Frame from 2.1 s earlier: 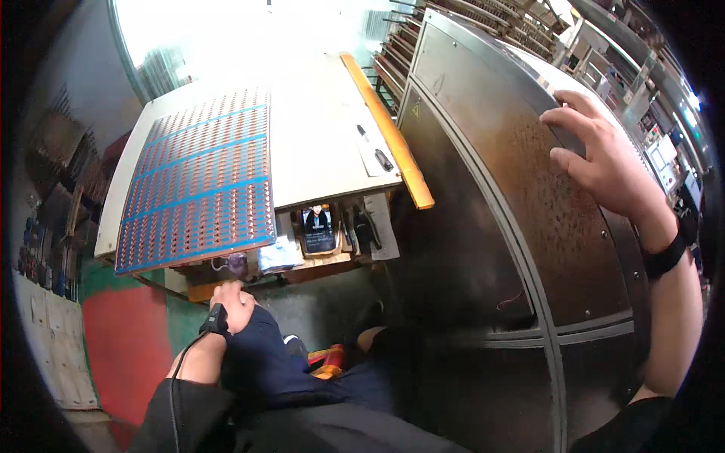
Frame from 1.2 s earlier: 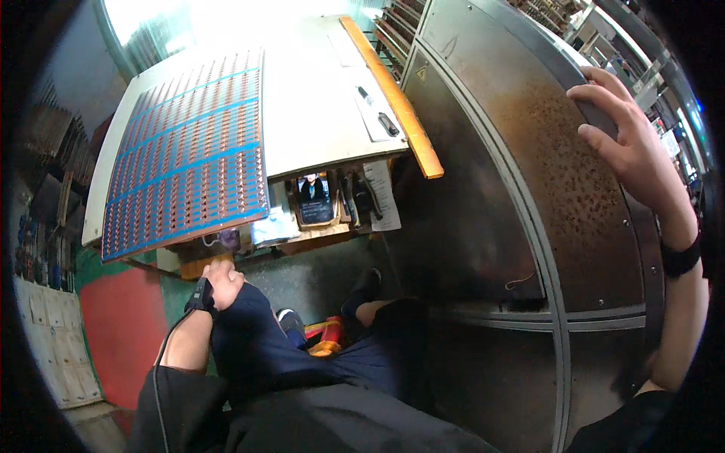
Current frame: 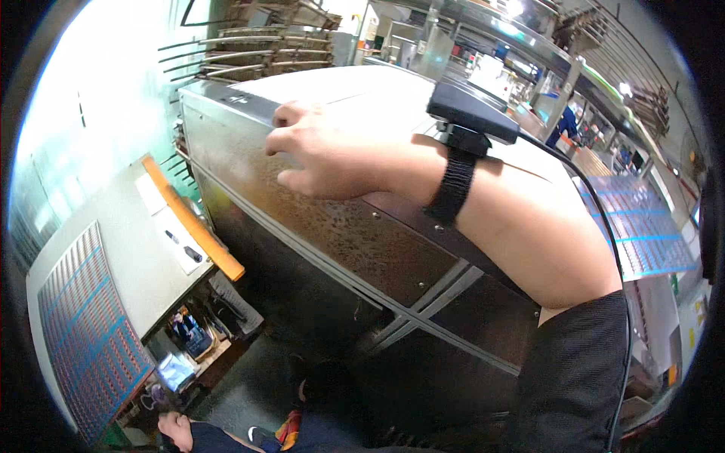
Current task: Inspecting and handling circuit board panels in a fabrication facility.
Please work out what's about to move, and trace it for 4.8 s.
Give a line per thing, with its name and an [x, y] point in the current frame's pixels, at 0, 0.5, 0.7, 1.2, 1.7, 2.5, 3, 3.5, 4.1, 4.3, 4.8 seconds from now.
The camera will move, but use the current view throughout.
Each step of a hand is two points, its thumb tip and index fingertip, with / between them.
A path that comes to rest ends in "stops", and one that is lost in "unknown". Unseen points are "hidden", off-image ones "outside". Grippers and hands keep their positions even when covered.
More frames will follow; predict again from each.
right hand: [288, 173]/[276, 153] [287, 176]/[270, 154] [295, 172]/[277, 155] [315, 162]/[295, 136] [313, 162]/[291, 134] [326, 152]/[301, 129] [331, 152]/[304, 128] [314, 156]/[295, 132] [318, 154]/[296, 131] [320, 155]/[298, 131] [325, 153]/[301, 129]

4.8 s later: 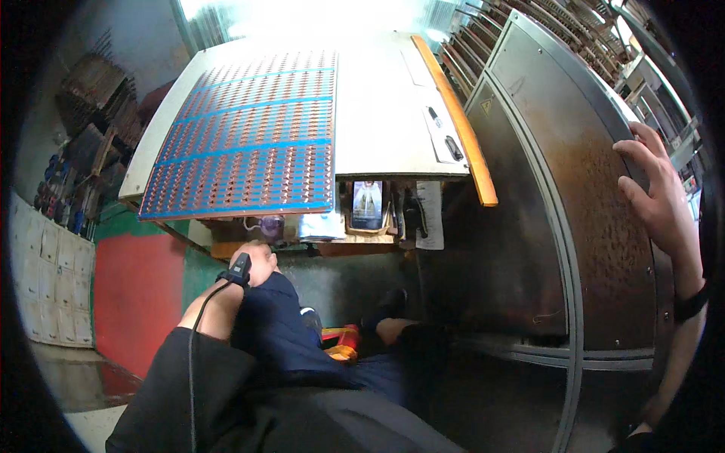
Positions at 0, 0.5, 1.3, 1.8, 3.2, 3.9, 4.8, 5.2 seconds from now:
right hand: [635, 186]/[630, 150] [632, 185]/[627, 151] [568, 329]/[559, 322] [657, 181]/[660, 171] [641, 158]/[636, 132] [638, 157]/[633, 133] stops

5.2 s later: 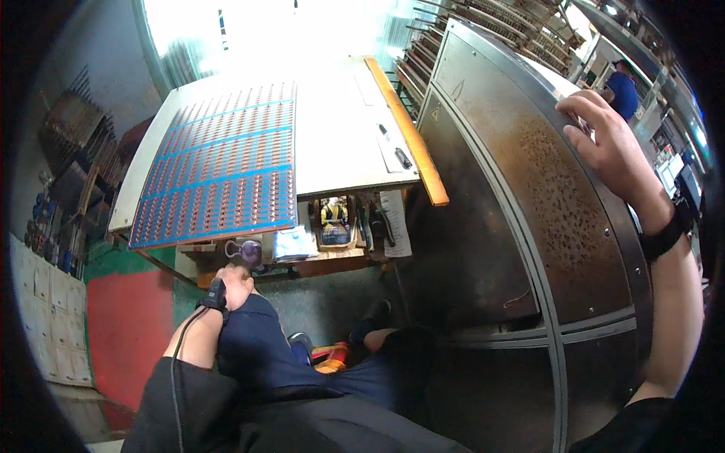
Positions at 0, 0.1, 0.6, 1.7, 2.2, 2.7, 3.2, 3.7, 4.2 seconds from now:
left hand: [249, 279]/[245, 279] [248, 280]/[243, 280] [245, 278]/[237, 279] [267, 278]/[262, 280] [259, 277]/[251, 271] [257, 276]/[252, 274] [255, 276]/[250, 274] [254, 276]/[250, 275] [253, 279]/[246, 280]
right hand: [574, 130]/[568, 111] [574, 130]/[569, 111] [555, 136]/[552, 117] [571, 152]/[567, 129] unknown

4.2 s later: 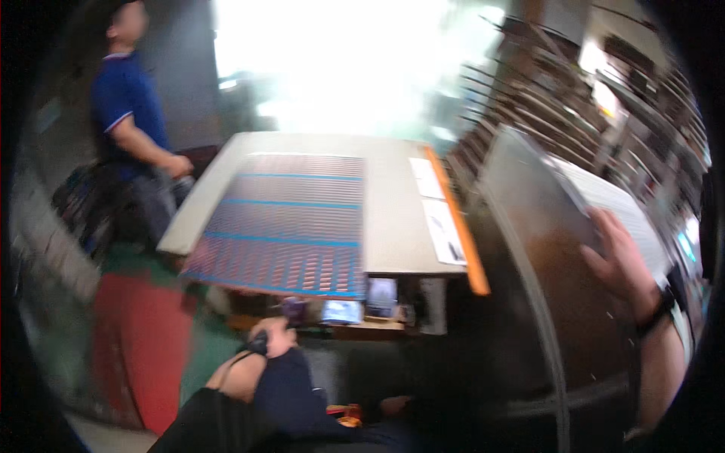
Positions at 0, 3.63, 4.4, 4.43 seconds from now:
copper circuit board panels with blue stripes: hidden [556, 73] [301, 90] [295, 93]
left hand: [289, 331]/[282, 330] [301, 338]/[294, 330] stops

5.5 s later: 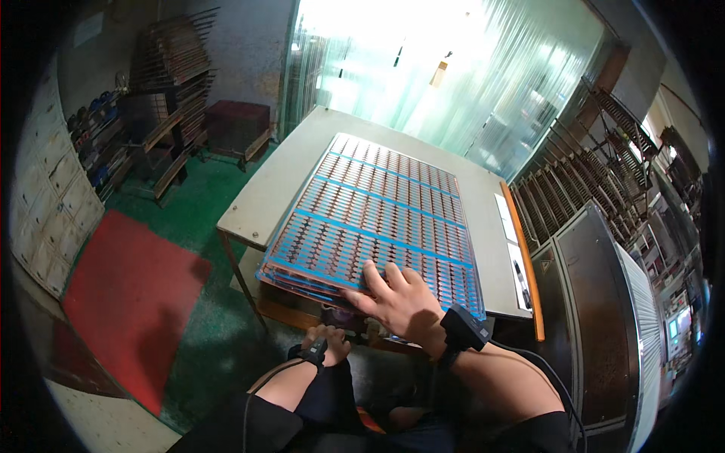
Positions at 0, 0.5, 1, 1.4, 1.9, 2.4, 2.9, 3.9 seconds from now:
copper circuit board panels with blue stripes: [376, 219] [377, 220] [374, 222] [377, 226] [380, 226] [383, 232] stops
left hand: [348, 343]/[338, 337] [347, 344]/[340, 337] [349, 342]/[340, 336] [346, 341]/[337, 339] [345, 342]/[335, 340] [336, 342]/[327, 339] [337, 342]/[329, 340] [339, 308]/[330, 300]
right hand: [374, 301]/[347, 283] [369, 308]/[340, 288] [370, 324]/[344, 302] [470, 320]/[485, 296] [449, 334]/[456, 315] [632, 295]/[633, 282] [639, 318]/[637, 305] [639, 316]/[638, 302]

